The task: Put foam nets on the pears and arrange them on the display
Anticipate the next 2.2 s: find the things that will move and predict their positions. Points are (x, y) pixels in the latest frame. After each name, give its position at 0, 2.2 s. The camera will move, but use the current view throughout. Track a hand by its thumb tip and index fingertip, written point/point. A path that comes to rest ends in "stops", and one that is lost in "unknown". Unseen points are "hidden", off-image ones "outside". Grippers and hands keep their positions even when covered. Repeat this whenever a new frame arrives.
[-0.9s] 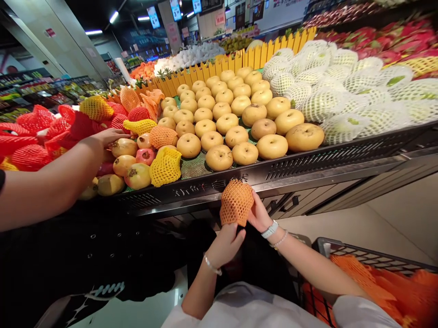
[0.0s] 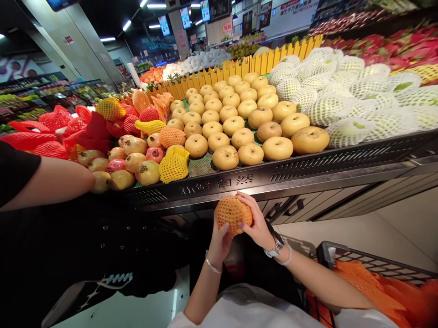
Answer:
yellow pear: (233, 214) (193, 162)
orange foam net: (233, 215) (195, 161)
left hand: (228, 220)/(226, 206) (242, 231)/(247, 232)
right hand: (236, 222)/(235, 199) (296, 202)/(299, 189)

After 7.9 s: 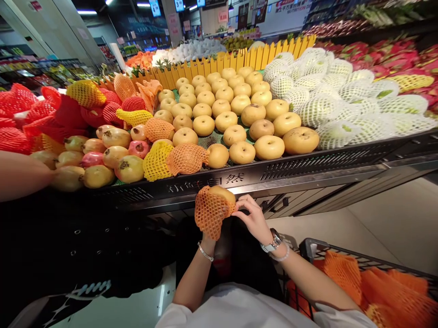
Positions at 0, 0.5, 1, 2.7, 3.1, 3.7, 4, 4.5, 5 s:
yellow pear: hidden (239, 209) (231, 217) (212, 133) stops
orange foam net: (211, 211) (235, 212) (231, 222) (212, 133) stops
orange foam net: hidden hidden hidden hidden (340, 230) (235, 221) (231, 206) (239, 193) (232, 197)
right hand: (233, 209)/(236, 212) (252, 192)/(251, 197) (247, 198)/(241, 201) (336, 270)/(338, 260) (334, 218)/(333, 219) (235, 214)/(231, 210) (245, 206)/(242, 198) (233, 216)/(235, 206) (238, 219)/(235, 218)

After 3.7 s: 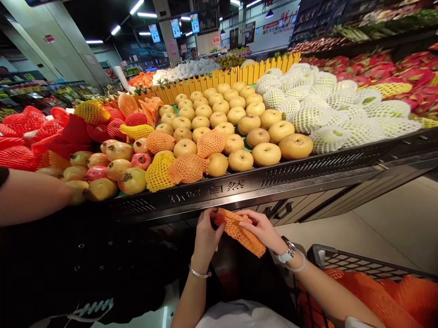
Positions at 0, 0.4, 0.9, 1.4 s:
orange foam net: (239, 230) (234, 214) (241, 201) (234, 205)
left hand: (221, 221)/(218, 211) (221, 218)/(218, 221) (229, 223)/(230, 222) unknown
right hand: (238, 222)/(234, 218) (247, 213)/(244, 206) (236, 224)/(238, 214) (242, 227)/(238, 226)

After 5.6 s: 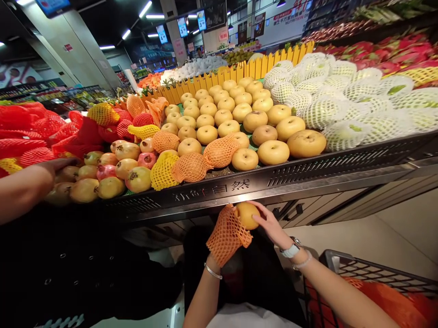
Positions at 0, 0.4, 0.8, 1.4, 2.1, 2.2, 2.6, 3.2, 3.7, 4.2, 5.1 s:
yellow pear: (220, 152) (220, 152) (220, 152) (220, 152) (220, 152) (220, 152) (220, 152) (220, 152) (220, 152) (215, 159) (223, 162)
orange foam net: (221, 151) (221, 151) (221, 151) (221, 151) (221, 151) (221, 151) (221, 151) (221, 151) (221, 151) (216, 159) (224, 162)
yellow pear: (247, 215) (249, 214) (242, 229) (253, 215) (243, 228) (244, 226) (246, 229) (252, 237) (214, 231) (191, 201) (213, 140)
orange foam net: (227, 234) (230, 237) (234, 236) (249, 220) (244, 228) (245, 226) (246, 229) (251, 237) (214, 231) (192, 200) (213, 140)
left hand: (239, 226)/(230, 209) (243, 226)/(231, 207) (234, 215)/(237, 210) unknown
right hand: (251, 213)/(246, 202) (260, 208)/(248, 204) (248, 224)/(239, 218) (263, 205)/(249, 204) (245, 232)/(257, 207) (248, 228)/(262, 204) (258, 215)/(243, 215) (259, 219)/(255, 221) (259, 217)/(252, 210) (205, 149)/(211, 147) (325, 238)/(316, 231)

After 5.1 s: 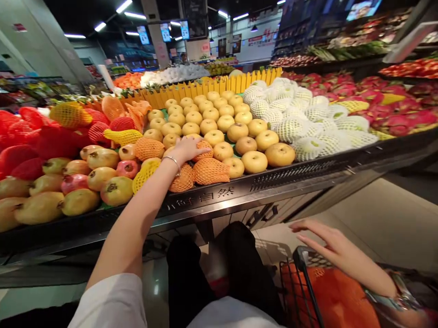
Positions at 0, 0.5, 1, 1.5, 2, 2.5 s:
orange foam net: hidden hidden hidden (220, 242) (215, 229) (219, 214)
left hand: (210, 149)/(202, 140) (202, 228)/(210, 207) (220, 253)/(223, 242) (202, 234)/(198, 233) (207, 235)/(203, 237) (210, 239)/(212, 234)
right hand: (299, 238)/(291, 232) (320, 286)/(330, 283) unknown

